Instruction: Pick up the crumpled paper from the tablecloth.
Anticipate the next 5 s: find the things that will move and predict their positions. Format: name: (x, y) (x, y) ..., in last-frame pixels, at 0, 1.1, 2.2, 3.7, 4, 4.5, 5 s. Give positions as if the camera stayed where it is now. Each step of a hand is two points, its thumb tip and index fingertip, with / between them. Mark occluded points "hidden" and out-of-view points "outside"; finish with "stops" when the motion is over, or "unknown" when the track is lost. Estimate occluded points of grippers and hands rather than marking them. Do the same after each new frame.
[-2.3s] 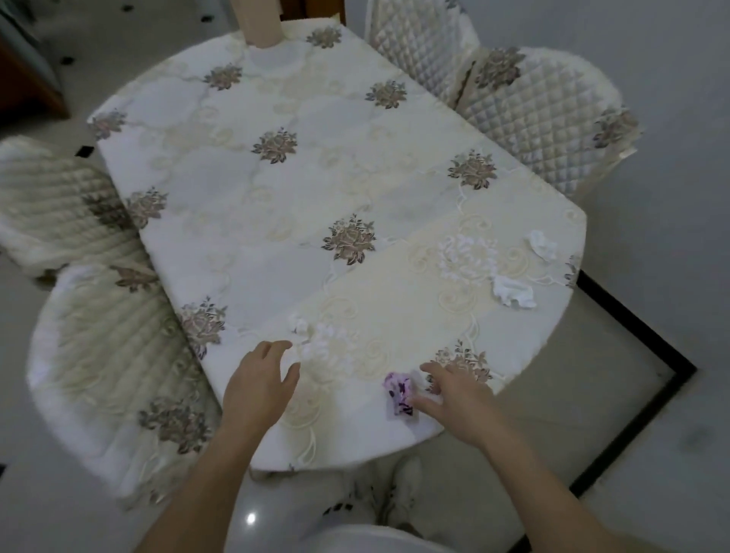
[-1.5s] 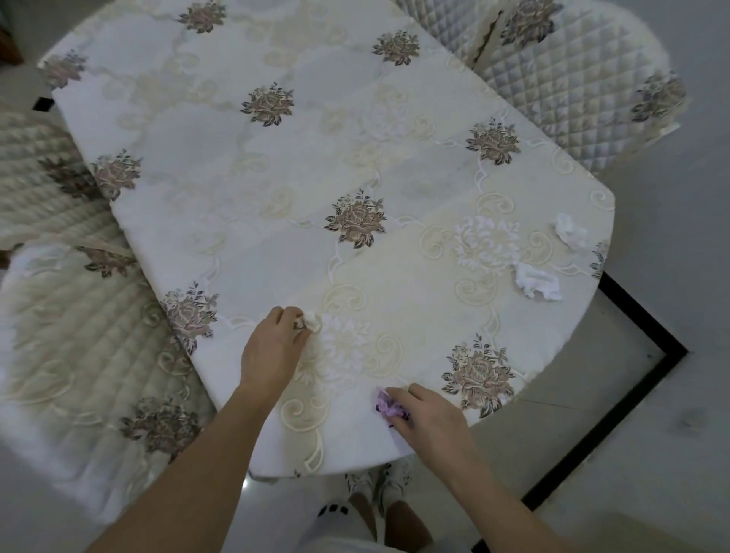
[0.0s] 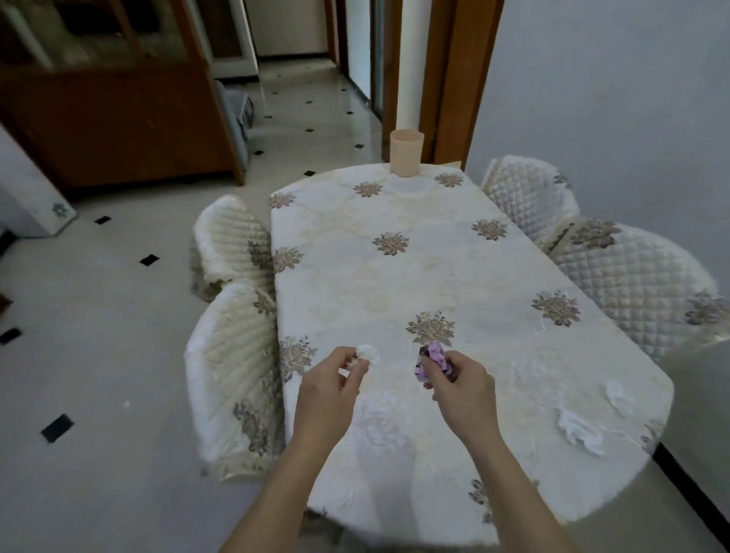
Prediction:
small white crumpled paper ball: (366, 355) outside (7, 214) (168, 114) (214, 95) (270, 88) (320, 76)
purple patterned crumpled paper: (432, 360) (20, 384) (64, 223) (192, 122) (236, 104) (285, 99) (330, 82)
left hand: (362, 360)/(363, 362) outside (18, 225)/(23, 229) (171, 122)/(170, 123) (216, 102)/(215, 103) (271, 94)/(270, 95) (320, 80)/(320, 81)
right hand: (426, 361)/(428, 380) (20, 382)/(29, 403) (65, 225)/(67, 236) (196, 128)/(190, 127) (239, 108)/(235, 110) (288, 103)/(284, 107) (333, 87)/(330, 94)

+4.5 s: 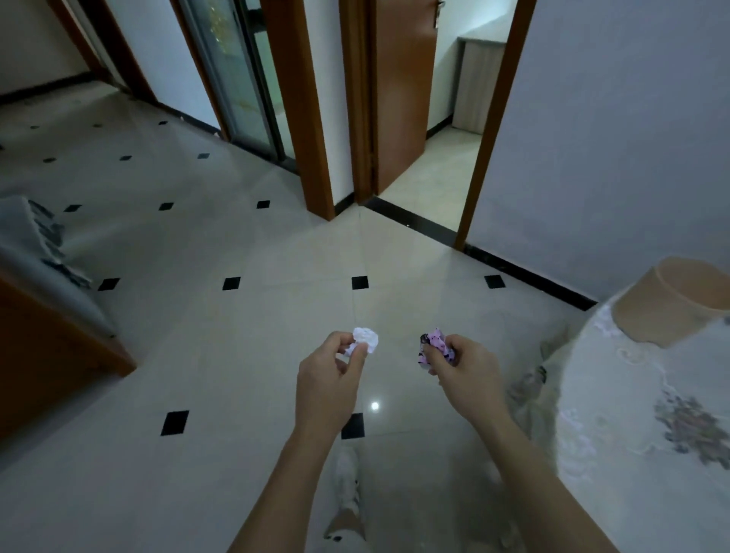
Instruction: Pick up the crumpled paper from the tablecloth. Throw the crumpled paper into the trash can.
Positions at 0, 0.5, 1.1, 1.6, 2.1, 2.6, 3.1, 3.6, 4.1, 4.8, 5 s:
small white crumpled paper ball: (364, 340) (396, 210) (465, 178) (573, 135) (714, 175) outside hidden hidden hidden hidden hidden
purple patterned crumpled paper: (435, 348) (446, 219) (504, 188) (618, 142) outside outside (720, 209) (720, 209) (720, 209) hidden hidden
left hand: (361, 347)/(364, 350) (393, 213)/(392, 216) (462, 179)/(461, 183) (569, 138)/(569, 138) (707, 179)/(706, 175) outside (715, 264)/outside outside outside (603, 332)/(631, 366) (571, 396)/(602, 441)
right hand: (427, 345)/(430, 365) (444, 223)/(442, 240) (503, 199)/(496, 213) (612, 154)/(602, 169) outside/(725, 216) outside/(729, 271) (717, 266)/outside outside outside (528, 340)/(531, 363) (490, 399)/(488, 428)

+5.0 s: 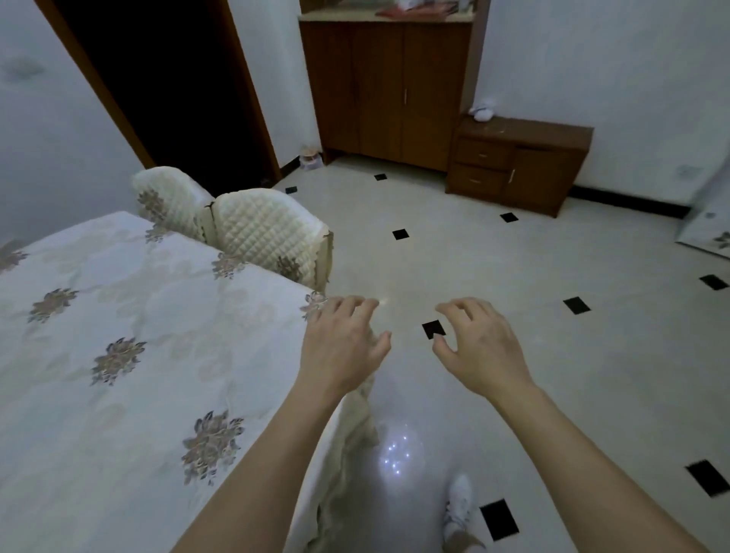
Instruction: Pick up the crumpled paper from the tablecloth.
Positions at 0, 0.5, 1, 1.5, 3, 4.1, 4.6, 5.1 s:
left hand: (384, 334)/(371, 308) (432, 225)/(415, 212) (395, 172)/(382, 163) (348, 127)/(337, 122) (192, 112)/(179, 117) (60, 129)/(44, 134) (8, 145)/outside outside
right hand: (441, 341)/(443, 315) (473, 231)/(470, 216) (429, 175)/(426, 166) (376, 130)/(374, 124) (206, 113)/(199, 111) (76, 126)/(67, 126) (19, 146)/(6, 149) outside

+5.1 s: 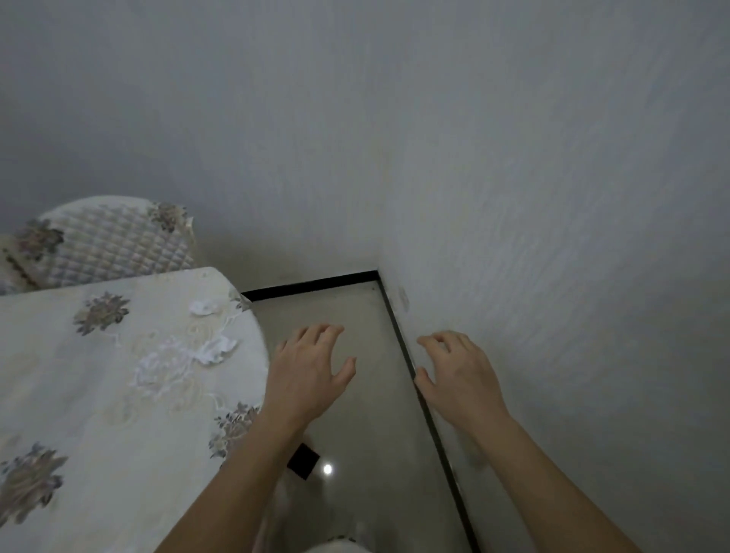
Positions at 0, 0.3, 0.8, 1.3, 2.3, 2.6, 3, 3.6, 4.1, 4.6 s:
larger white crumpled tissue: (214, 349) (214, 349) (214, 349) (214, 349) (209, 344) (212, 347) (174, 338) (86, 287) (113, 428) outside
smaller white crumpled tissue: (204, 307) (204, 307) (204, 307) (204, 307) (203, 308) (210, 308) (191, 299) (117, 245) (95, 361) outside
left hand: (350, 359)/(336, 332) (318, 299)/(305, 281) (244, 259)/(227, 253) (193, 316)/(168, 327) (225, 336)/(197, 353) (214, 346)/(210, 354) (178, 333)/(177, 340) (87, 280)/(94, 290) (105, 416)/(119, 425) outside
right hand: (424, 371)/(426, 350) (373, 305)/(373, 287) (290, 241)/(287, 234) (217, 267)/(199, 264) (211, 312)/(202, 303) (211, 313)/(212, 303) (187, 304)/(194, 299) (111, 248)/(124, 252) (92, 367)/(122, 363) outside

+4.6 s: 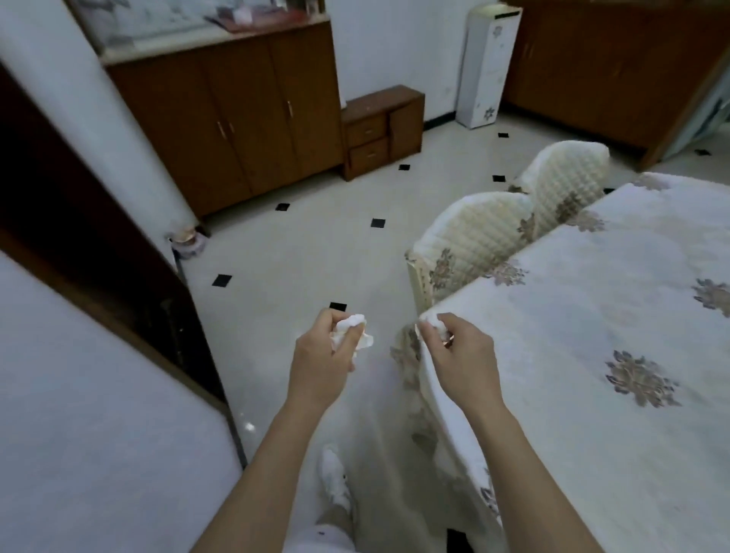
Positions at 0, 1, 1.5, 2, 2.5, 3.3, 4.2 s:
larger white crumpled tissue: (352, 332) (291, 179) (352, 120) (403, 101) (441, 70) (536, 58) (685, 50)
smaller white crumpled tissue: (437, 327) (336, 180) (385, 130) (431, 116) (464, 79) (558, 72) (700, 68)
left hand: (358, 325)/(355, 331) (296, 174)/(292, 180) (357, 117)/(354, 121) (408, 100)/(404, 103) (446, 68)/(444, 72) (541, 58)/(538, 61) (692, 51)/(686, 53)
right hand: (425, 322)/(434, 346) (329, 179)/(338, 194) (379, 126)/(381, 140) (428, 111)/(428, 127) (462, 82)/(462, 85) (554, 76)/(553, 80) (696, 76)/(690, 77)

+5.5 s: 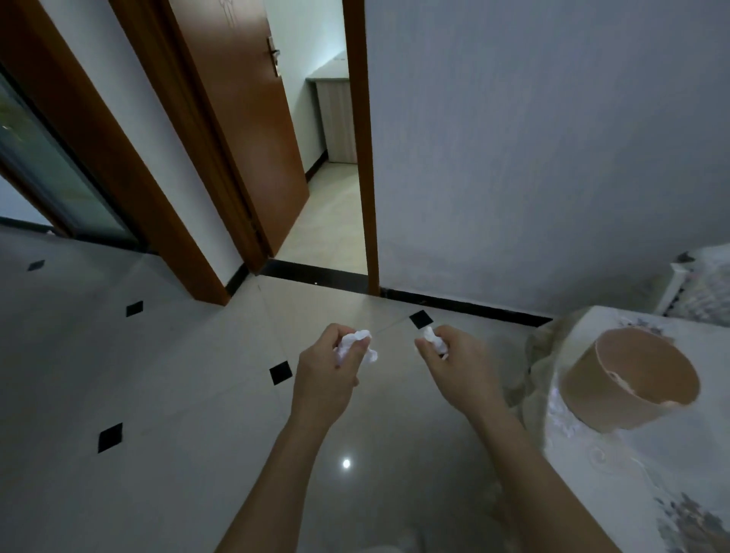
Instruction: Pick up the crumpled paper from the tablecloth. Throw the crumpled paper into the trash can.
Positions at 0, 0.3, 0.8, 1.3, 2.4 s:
larger white crumpled tissue: (357, 345) (418, 289) (538, 254) (639, 284) hidden
smaller white crumpled tissue: (435, 340) (475, 304) (601, 293) (721, 362) hidden
left hand: (364, 338)/(359, 345) (425, 285)/(420, 289) (548, 252)/(544, 255) (655, 287)/(647, 282) (658, 347)/(685, 330)
right hand: (421, 339)/(430, 356) (462, 303)/(466, 314) (590, 286)/(589, 301) (708, 348)/(719, 361) (667, 357)/(706, 366)

